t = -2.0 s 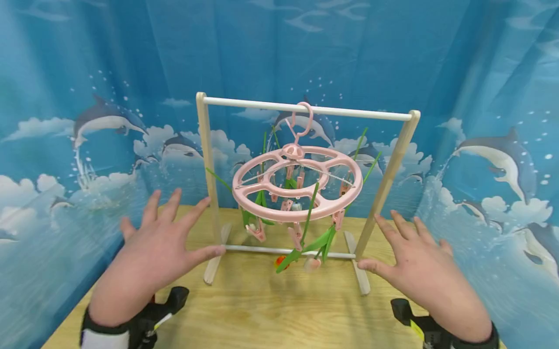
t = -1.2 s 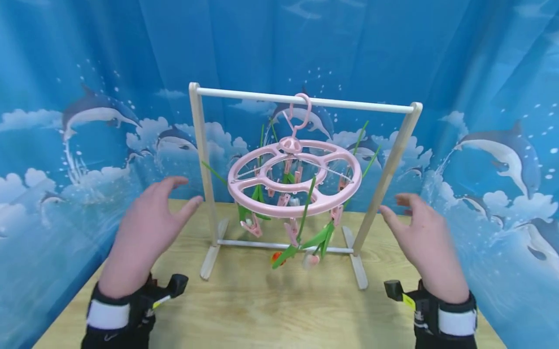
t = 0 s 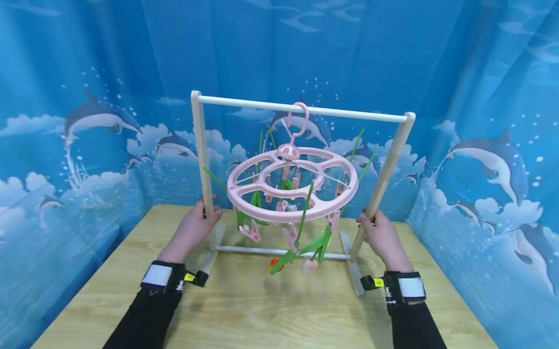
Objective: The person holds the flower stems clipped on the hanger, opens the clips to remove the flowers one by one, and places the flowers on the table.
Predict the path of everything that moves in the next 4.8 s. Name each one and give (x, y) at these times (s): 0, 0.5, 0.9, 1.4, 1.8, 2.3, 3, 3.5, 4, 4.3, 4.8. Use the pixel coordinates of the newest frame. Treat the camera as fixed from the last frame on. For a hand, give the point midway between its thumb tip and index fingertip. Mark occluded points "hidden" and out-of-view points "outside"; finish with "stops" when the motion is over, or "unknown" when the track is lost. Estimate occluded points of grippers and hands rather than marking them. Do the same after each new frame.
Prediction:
yellow-orange tulip: (290, 254) (290, 254) (290, 254) (290, 254) (290, 254) (290, 254) (296, 272) (296, 267) (300, 267) (294, 264) (285, 254)
left hand: (216, 202) (215, 214) (215, 215) (205, 207) (206, 197) (261, 224) (286, 268) (294, 268) (294, 270) (290, 263) (281, 253)
right hand: (362, 211) (363, 219) (364, 221) (382, 207) (368, 210) (321, 225) (318, 225) (322, 224) (347, 261) (320, 239) (311, 239)

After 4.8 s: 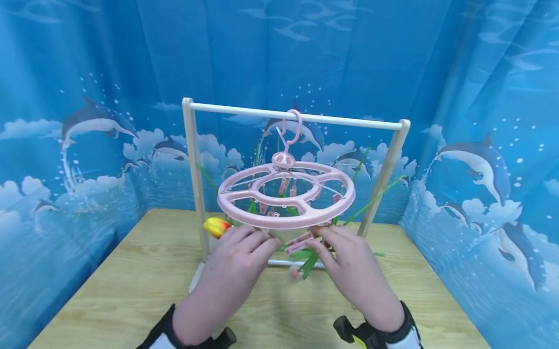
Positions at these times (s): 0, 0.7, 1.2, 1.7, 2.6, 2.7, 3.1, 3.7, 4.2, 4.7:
yellow-orange tulip: (279, 248) (279, 247) (279, 249) (275, 246) (274, 249) (274, 250) (273, 257) (273, 264) (272, 269) (270, 279)
left hand: (276, 251) (275, 251) (273, 254) (269, 250) (262, 250) (262, 251) (262, 258) (260, 263) (257, 270) (258, 279)
right hand: (305, 238) (310, 245) (309, 238) (319, 245) (326, 253) (325, 254) (323, 259) (319, 263) (315, 270) (311, 279)

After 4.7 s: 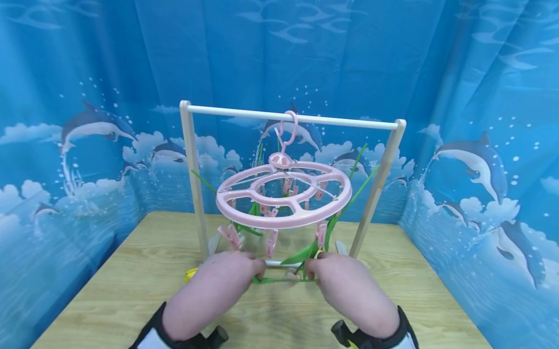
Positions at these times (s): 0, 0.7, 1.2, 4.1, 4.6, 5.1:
yellow-orange tulip: (269, 280) (270, 284) (268, 284) (269, 292) stops
left hand: (256, 280) (254, 284) (255, 281) (255, 291) stops

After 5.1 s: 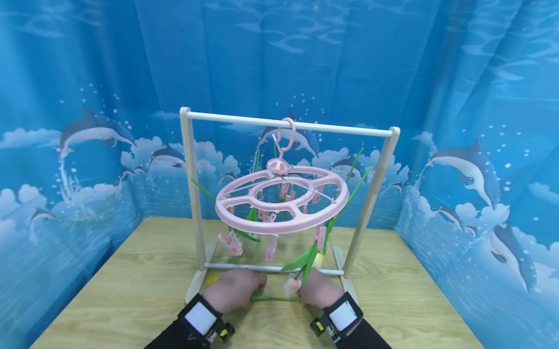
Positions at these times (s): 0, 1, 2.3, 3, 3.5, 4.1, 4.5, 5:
left hand: (252, 300) (260, 295) (250, 231) (263, 235) (245, 225) (258, 230) (245, 227) (246, 222)
right hand: (301, 300) (300, 290) (310, 243) (301, 230) (309, 228) (300, 231) (309, 229) (310, 227)

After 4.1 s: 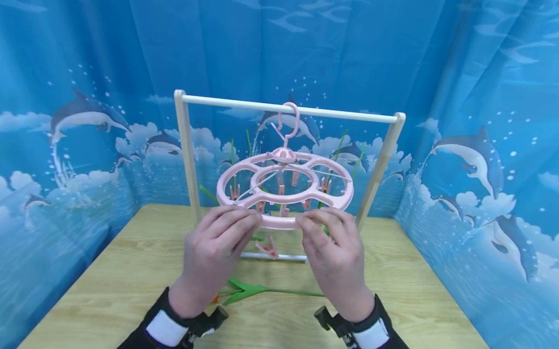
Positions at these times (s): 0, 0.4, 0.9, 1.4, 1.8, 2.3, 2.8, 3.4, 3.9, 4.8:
left hand: (257, 221) (244, 217) (244, 213) (253, 221) (241, 222) (248, 217) (255, 224) (232, 218) (237, 213) (255, 227)

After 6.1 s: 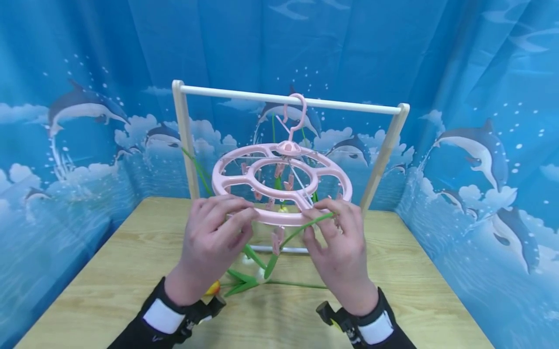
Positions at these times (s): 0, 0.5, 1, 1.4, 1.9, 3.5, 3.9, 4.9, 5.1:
pink round clip hanger: (282, 179) (283, 179) (282, 180) (279, 179) (283, 178) (294, 181) stops
left hand: (253, 217) (251, 214) (256, 217) (257, 218) (263, 243) (282, 251) (279, 251) (277, 243) (279, 243)
right hand: (306, 217) (309, 216) (306, 218) (305, 221) (307, 218) (350, 262) (337, 232) (300, 234) (299, 234)

